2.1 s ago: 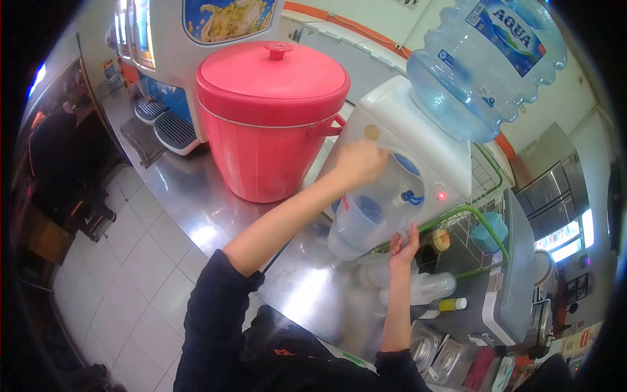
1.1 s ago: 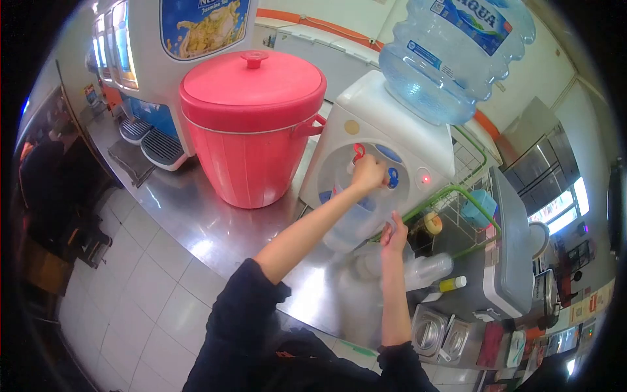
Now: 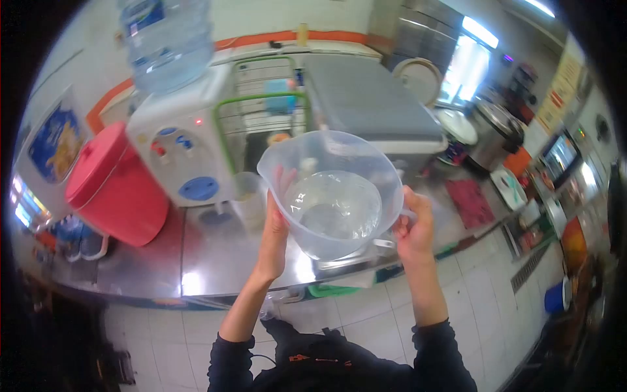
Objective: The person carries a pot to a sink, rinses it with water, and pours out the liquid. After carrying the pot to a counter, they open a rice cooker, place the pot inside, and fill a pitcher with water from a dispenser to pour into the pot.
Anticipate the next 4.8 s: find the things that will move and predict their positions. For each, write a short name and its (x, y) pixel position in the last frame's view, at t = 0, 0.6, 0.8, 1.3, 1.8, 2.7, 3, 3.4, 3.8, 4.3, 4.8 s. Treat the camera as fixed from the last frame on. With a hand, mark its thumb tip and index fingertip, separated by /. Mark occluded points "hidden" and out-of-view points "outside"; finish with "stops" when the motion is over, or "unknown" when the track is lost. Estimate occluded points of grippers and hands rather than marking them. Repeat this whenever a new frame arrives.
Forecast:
clear plastic measuring pitcher: (333, 194) (485, 206) (489, 190) (496, 167) (473, 138) (453, 122) (456, 114) (447, 107) (416, 36) (269, 49) (264, 62)
left hand: (279, 209)/(278, 167) (476, 201)/(461, 172) (472, 176)/(463, 164) (481, 180)/(472, 168) (463, 177)/(459, 172) (449, 181)/(446, 180) (435, 180)/(432, 179) (409, 187)/(406, 184) (381, 215)/(381, 210) (363, 266)/(360, 263) (380, 232)/(379, 229)
right hand: (408, 188)/(402, 203) (521, 216)/(514, 224) (523, 201)/(517, 206) (518, 172)/(515, 179) (489, 125)/(487, 129) (459, 107)/(457, 108) (449, 114)/(450, 113) (446, 121)/(446, 120) (450, 36)/(447, 38) (282, 61)/(281, 62) (323, 62)/(311, 62)

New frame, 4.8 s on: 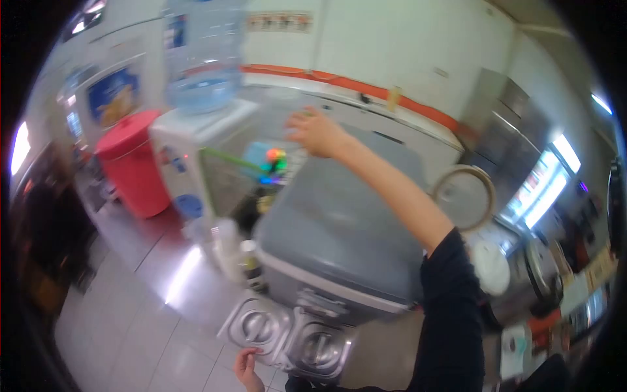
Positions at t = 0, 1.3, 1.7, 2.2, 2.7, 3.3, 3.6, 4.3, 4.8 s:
white rice paddle: hidden (525, 340) (540, 301) (447, 242) (439, 253) (437, 239) (439, 234) (450, 266) (464, 267)
left hand: (254, 353)/(258, 349) (480, 343)/(480, 342) (436, 312)/(429, 294) (417, 305)/(408, 284) (409, 311)/(404, 295) (410, 312)/(406, 298) (411, 314)/(408, 300) (408, 315)/(406, 302) (481, 223)/(482, 208)
right hand: (308, 140)/(293, 135) (518, 356)/(520, 355) (532, 324)/(533, 320) (458, 242)/(458, 239) (453, 247)/(451, 245) (450, 232)/(448, 232) (455, 234)/(453, 232) (462, 262)/(461, 261) (476, 285)/(475, 276)

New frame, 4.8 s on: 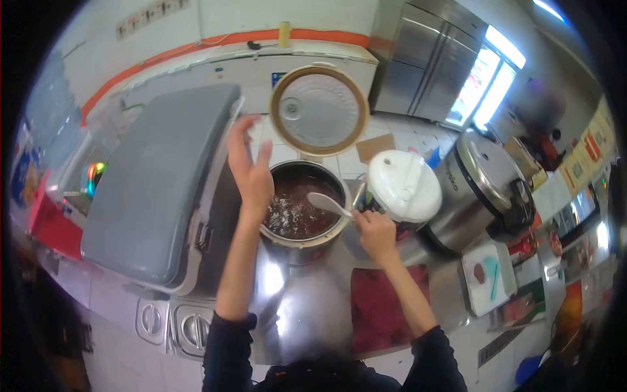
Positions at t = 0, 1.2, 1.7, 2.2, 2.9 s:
white rice paddle: (328, 204) (487, 276) (487, 276) (487, 276) hidden
white hinged rice cooker lid with tan inner rim: (319, 110) (314, 189) (302, 198) (307, 183) hidden
left hand: (270, 143)/(258, 120) (318, 211)/(302, 194) (307, 229)/(287, 214) (310, 209)/(291, 193) (305, 242)/(288, 220)
right hand: (363, 224)/(356, 212) (457, 282)/(458, 274) (343, 226)/(340, 222) (339, 217)/(344, 212) (361, 303)/(354, 294)

